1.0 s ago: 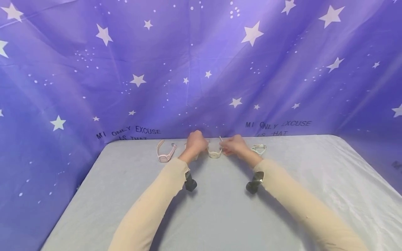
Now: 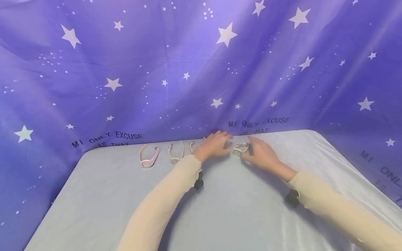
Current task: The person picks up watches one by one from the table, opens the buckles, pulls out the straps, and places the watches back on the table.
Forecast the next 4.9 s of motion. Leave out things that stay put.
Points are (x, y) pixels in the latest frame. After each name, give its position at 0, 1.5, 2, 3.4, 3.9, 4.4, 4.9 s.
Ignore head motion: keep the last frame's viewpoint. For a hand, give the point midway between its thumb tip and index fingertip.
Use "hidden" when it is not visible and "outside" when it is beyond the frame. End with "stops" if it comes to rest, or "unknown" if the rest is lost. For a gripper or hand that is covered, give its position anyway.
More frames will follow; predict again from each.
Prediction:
pale green wristwatch: (240, 150) (240, 150) (238, 141) (206, 133) (206, 135) stops
left hand: (235, 143) (240, 150) (238, 142) (208, 132) (205, 134) stops
right hand: (249, 144) (248, 150) (246, 138) (216, 129) (217, 131) (218, 132) (214, 131)

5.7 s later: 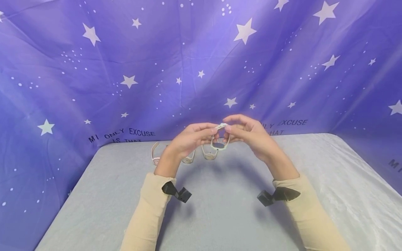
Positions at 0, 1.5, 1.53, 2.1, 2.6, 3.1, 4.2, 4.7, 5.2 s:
right hand: (228, 128) (228, 135) (229, 136) (228, 134) (227, 134) (226, 132) (229, 126) (229, 124) (233, 122)

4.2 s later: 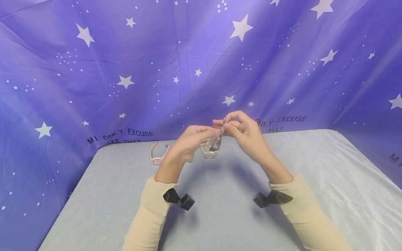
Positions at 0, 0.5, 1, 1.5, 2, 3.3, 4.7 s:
left hand: (224, 134) (221, 134) (224, 128) (224, 131) (221, 132) (224, 129) (213, 120)

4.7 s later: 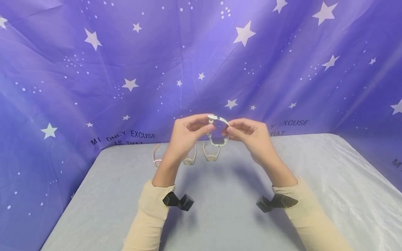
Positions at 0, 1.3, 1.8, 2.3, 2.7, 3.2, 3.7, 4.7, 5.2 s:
pale green wristwatch: (219, 137) (222, 137) (228, 135) (237, 131) (239, 136) (237, 146) (237, 150) stops
left hand: (216, 122) (215, 117) (218, 115) (229, 113) (233, 122) (231, 137) (230, 142) (227, 144) (227, 145)
right hand: (230, 129) (235, 123) (244, 116) (251, 114) (254, 122) (248, 135) (246, 141) (243, 146) (243, 146)

